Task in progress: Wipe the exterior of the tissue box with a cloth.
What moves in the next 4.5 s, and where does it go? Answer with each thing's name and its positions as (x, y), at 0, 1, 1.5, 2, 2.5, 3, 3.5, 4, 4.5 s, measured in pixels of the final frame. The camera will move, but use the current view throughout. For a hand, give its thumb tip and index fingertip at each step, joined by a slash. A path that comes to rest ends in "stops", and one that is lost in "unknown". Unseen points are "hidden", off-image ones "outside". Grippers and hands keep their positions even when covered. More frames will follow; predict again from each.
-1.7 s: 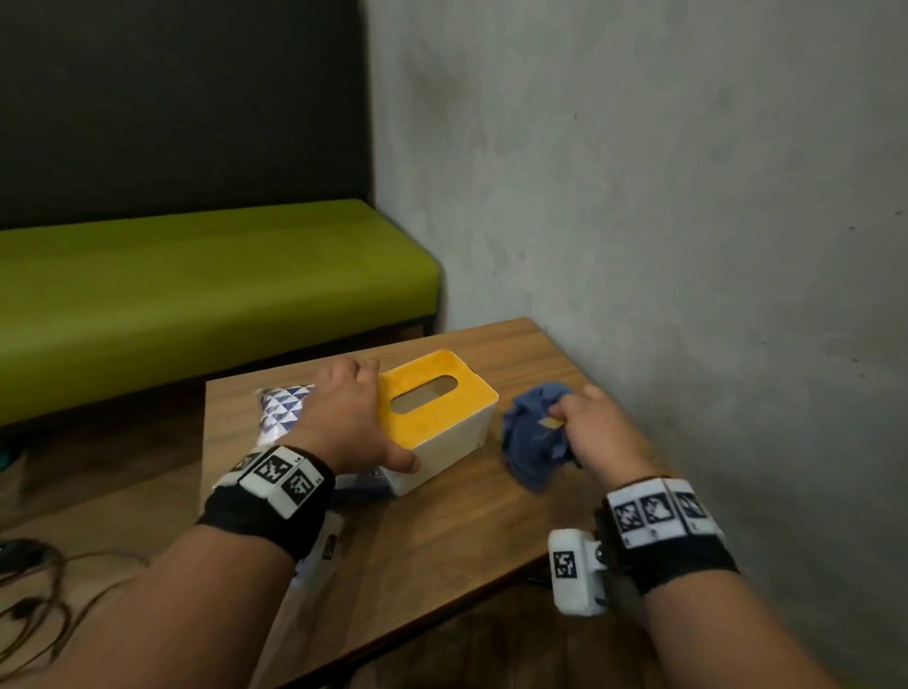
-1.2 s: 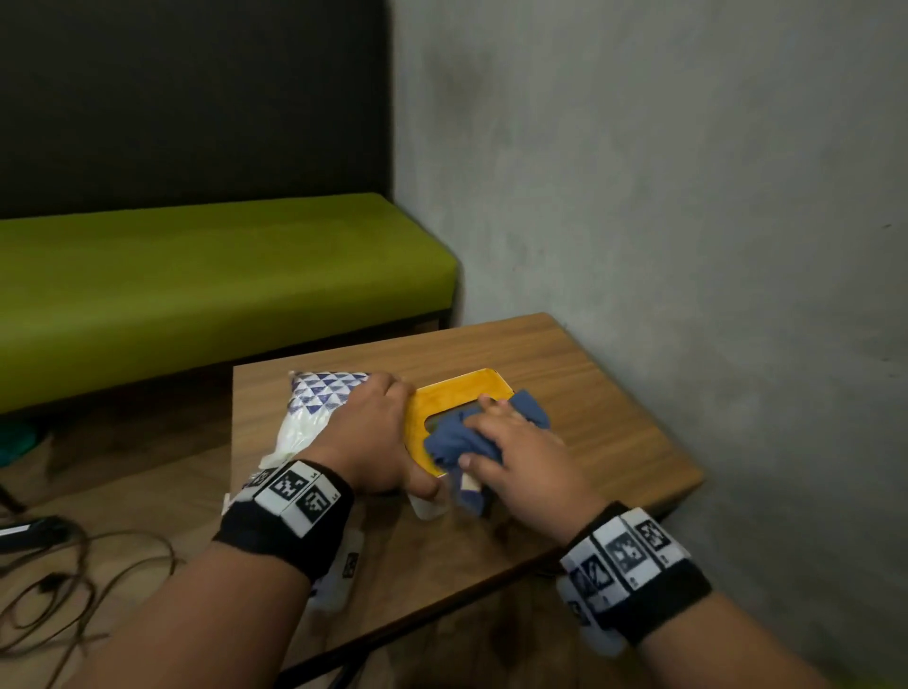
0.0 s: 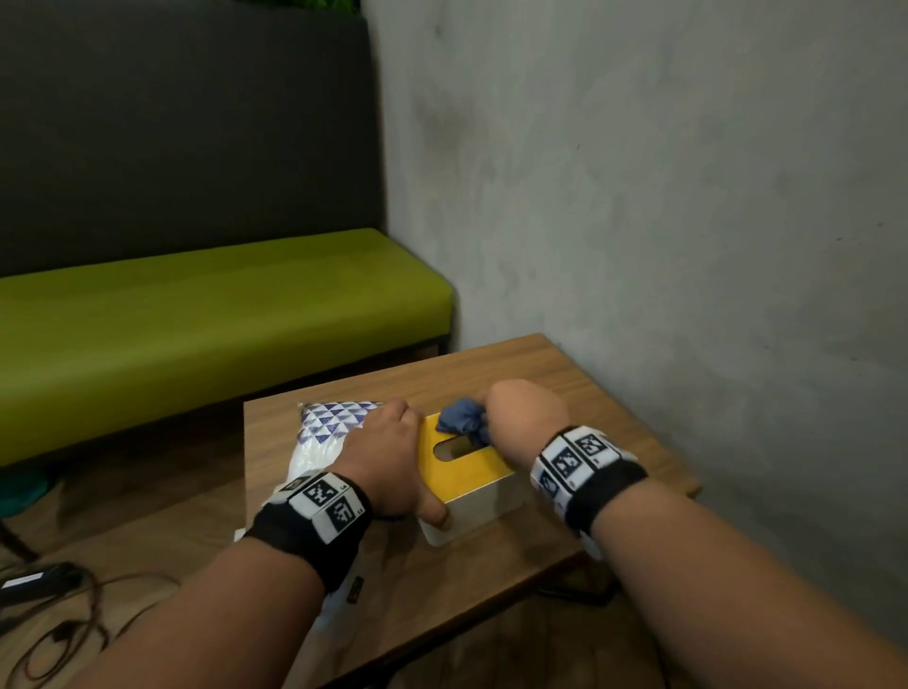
white tissue box body: (471, 490) (458, 499) (463, 486) (467, 480) (465, 476) (452, 488) (457, 481) (464, 473) (471, 469)
yellow slotted lid: (463, 452) (445, 461) (455, 447) (457, 441) (457, 436) (458, 431) (445, 445) (458, 432) (472, 428)
blue cloth: (463, 419) (426, 415) (449, 426) (480, 418) (491, 445) (431, 460) (427, 411) (522, 441) (538, 455)
left hand: (451, 525)/(425, 424) (447, 522)/(416, 421) (439, 512)/(417, 423) (437, 514)/(416, 419) (447, 515)/(413, 424) (442, 508)/(407, 413) (443, 495)/(384, 374) (446, 495)/(410, 380) (461, 504)/(470, 425)
right hand: (493, 422)/(482, 419) (454, 429)/(449, 426) (479, 433)/(460, 426) (511, 415)/(497, 412) (529, 458)/(510, 453) (454, 473)/(443, 477) (437, 429)/(439, 400) (555, 458)/(535, 446) (549, 455)/(539, 459)

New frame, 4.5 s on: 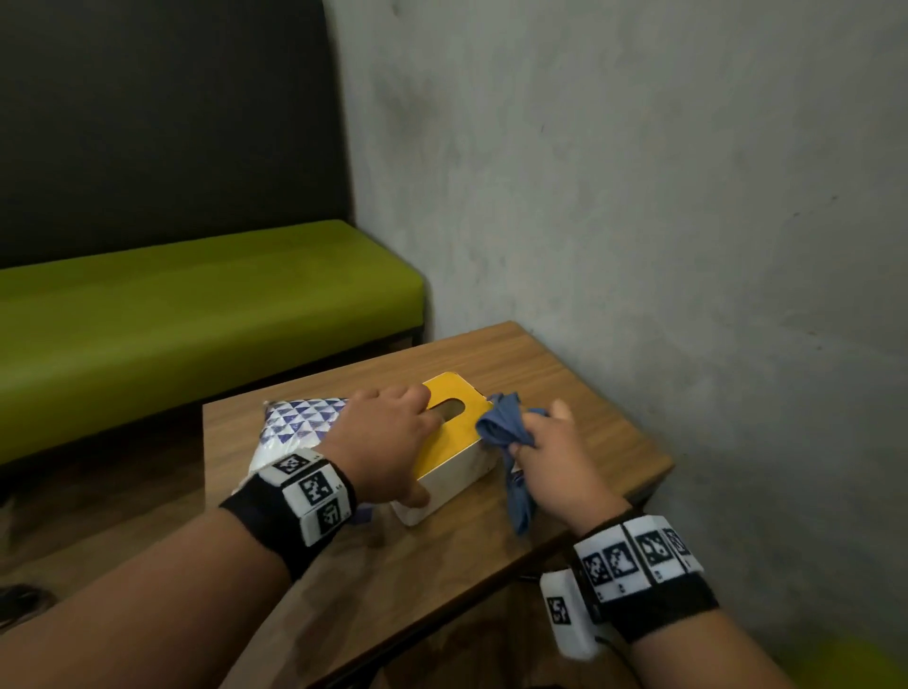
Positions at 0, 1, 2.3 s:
white tissue box body: (443, 462) (458, 409) (477, 373)
yellow slotted lid: (441, 419) (435, 360) (448, 331)
blue cloth: (509, 443) (468, 397) (517, 351)
left hand: (432, 498)/(440, 417) (448, 421)/(424, 419) (461, 408)/(459, 374)
right hand: (521, 443)/(510, 447) (471, 423)/(462, 406) (517, 347)/(543, 301)

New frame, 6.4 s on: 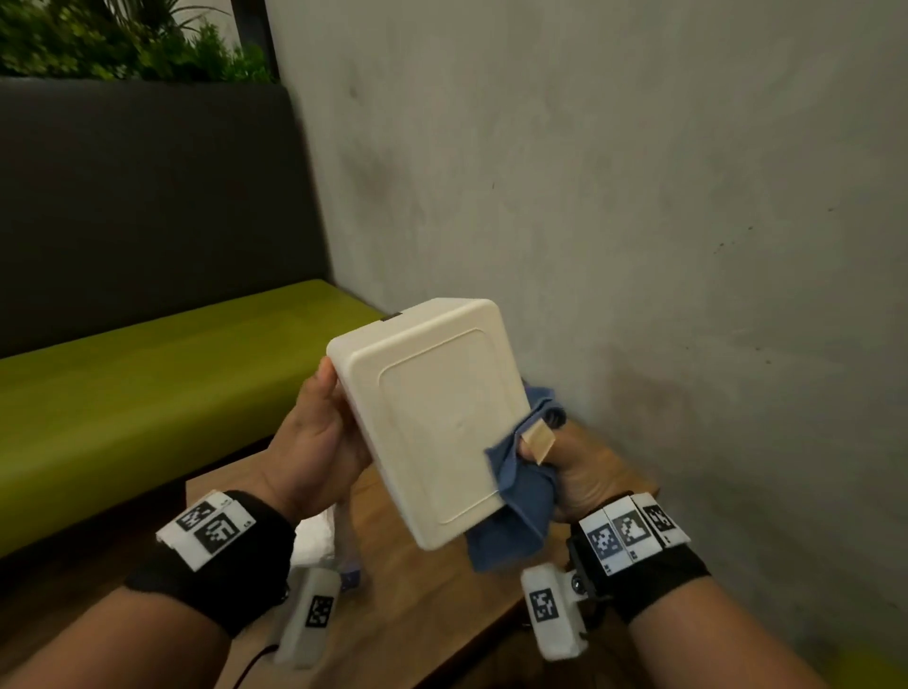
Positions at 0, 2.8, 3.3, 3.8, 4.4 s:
white tissue box body: (433, 419) (450, 403) (457, 414) (463, 426) (434, 417)
yellow slotted lid: hidden hidden hidden (443, 370) (431, 412)
blue cloth: (519, 490) (542, 450) (556, 435) (570, 420) (507, 464)
left hand: (343, 363)/(393, 345) (447, 472)/(368, 364) unknown
right hand: (485, 428)/(490, 443) (530, 361)/(562, 330) unknown

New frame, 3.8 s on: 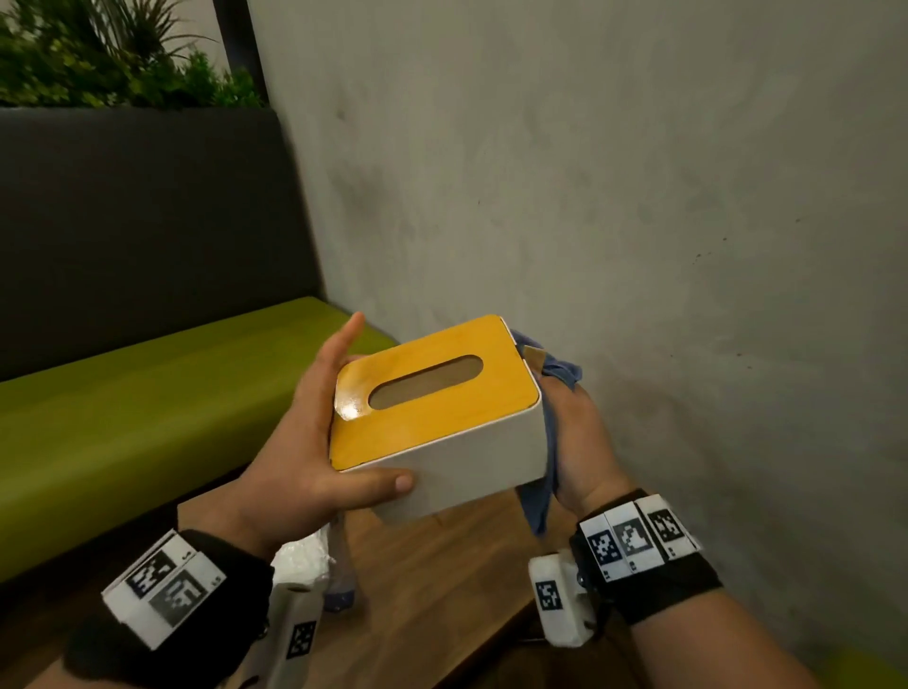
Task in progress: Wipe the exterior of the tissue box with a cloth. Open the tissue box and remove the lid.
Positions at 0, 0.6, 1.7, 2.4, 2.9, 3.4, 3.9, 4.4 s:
white tissue box body: (451, 440) (421, 430) (301, 334) (294, 372) (403, 477) (443, 484) (446, 477) (415, 476)
yellow slotted lid: (430, 386) (420, 427) (291, 322) (311, 370) (407, 439) (431, 454) (425, 455) (458, 372)
blue cloth: (546, 433) (495, 482) (516, 446) (391, 462) (498, 482) (513, 471) (513, 496) (513, 496)
left hand: (415, 488)/(364, 316) (420, 506)/(377, 376) (324, 395)/(220, 314) (333, 452)/(254, 353) (413, 499)/(378, 405) (435, 519)/(381, 419) (413, 527)/(362, 421) (410, 532)/(341, 409)
right hand: (530, 369)/(517, 377) (502, 428)/(485, 416) (495, 423)/(493, 429) (352, 503)/(365, 473) (515, 476)/(516, 473) (521, 477)/(522, 460) (377, 479)/(406, 494) (437, 373)/(454, 416)

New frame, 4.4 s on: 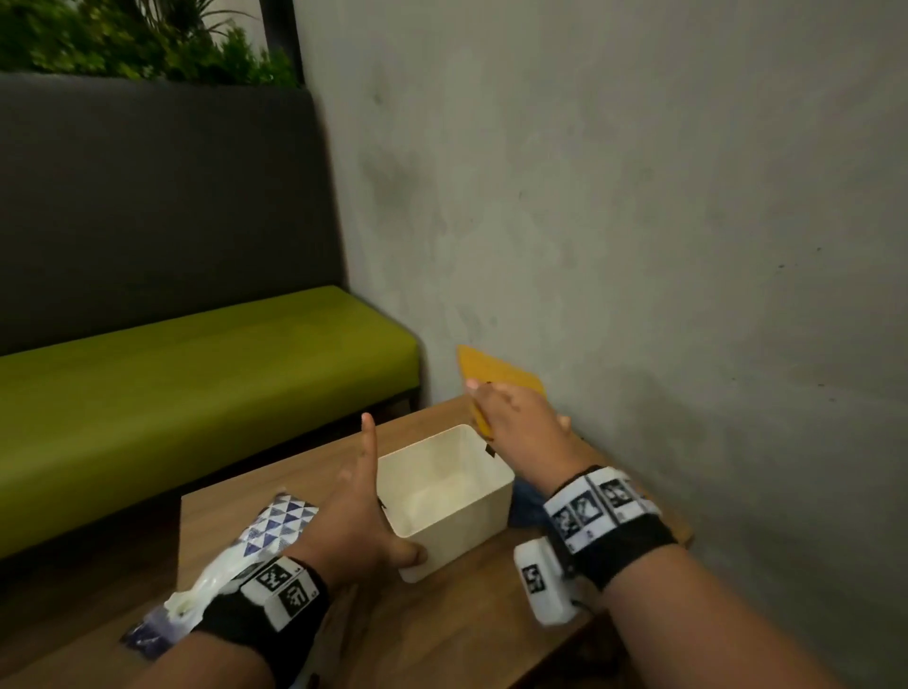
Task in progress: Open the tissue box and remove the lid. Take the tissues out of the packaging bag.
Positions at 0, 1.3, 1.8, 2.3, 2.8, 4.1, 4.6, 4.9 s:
white tissue box body: (444, 501) (370, 510) stops
yellow slotted lid: (499, 384) (440, 537) stops
patterned plastic tissue bag: (231, 568) (296, 555) (297, 563) (275, 580) (271, 557) (301, 564) (291, 535) (258, 540)
left hand: (428, 555)/(360, 412) (288, 621)/(299, 586) (301, 485)/(307, 492) (299, 474)/(308, 473) (314, 463)/(320, 441) (314, 611)/(318, 439) (326, 586)/(309, 424) (338, 594)/(286, 416)
right hand: (471, 381)/(486, 430) (321, 636)/(329, 605) (330, 526)/(345, 526) (317, 571)/(280, 532) (327, 524)/(312, 487) (355, 487)/(354, 485) (336, 491)/(326, 497) (353, 469)/(345, 452)

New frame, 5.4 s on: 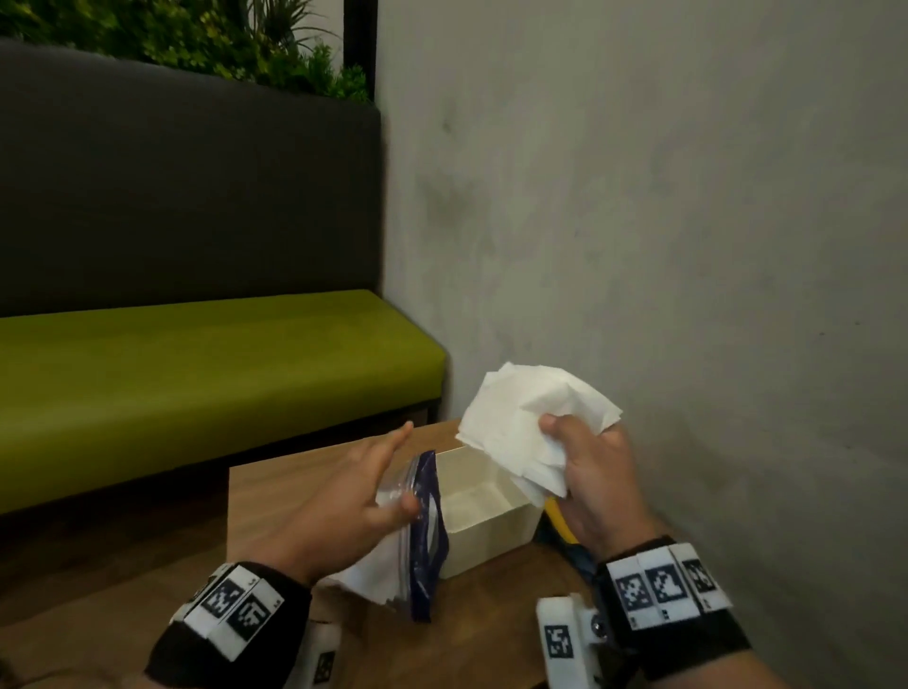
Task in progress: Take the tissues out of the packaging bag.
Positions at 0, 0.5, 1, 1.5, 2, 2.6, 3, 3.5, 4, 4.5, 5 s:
patterned plastic tissue bag: (397, 547) (403, 567) stops
stack of white tissues: (533, 422) (435, 420) (455, 445) (450, 423) (430, 425) (431, 450) (446, 463) (441, 461) (429, 463) (462, 458) (475, 485)
left hand: (434, 499)/(419, 423) (428, 404)/(386, 353) (422, 410)/(371, 354) (444, 417)/(397, 359) (420, 419)/(388, 369) (418, 436)/(398, 380) (410, 450)/(410, 388) (416, 449)/(413, 376) (421, 447)/(410, 389) (453, 433)/(389, 366) (475, 455)/(467, 405)
right hand: (542, 420)/(540, 395) (467, 456)/(477, 414) (469, 465)/(462, 425) (448, 471)/(456, 417) (522, 424)/(450, 418) (502, 437)/(511, 413) (518, 459)/(515, 412) (537, 434)/(557, 398) (503, 428)/(483, 428) (471, 483)/(480, 415) (479, 454)/(476, 423)

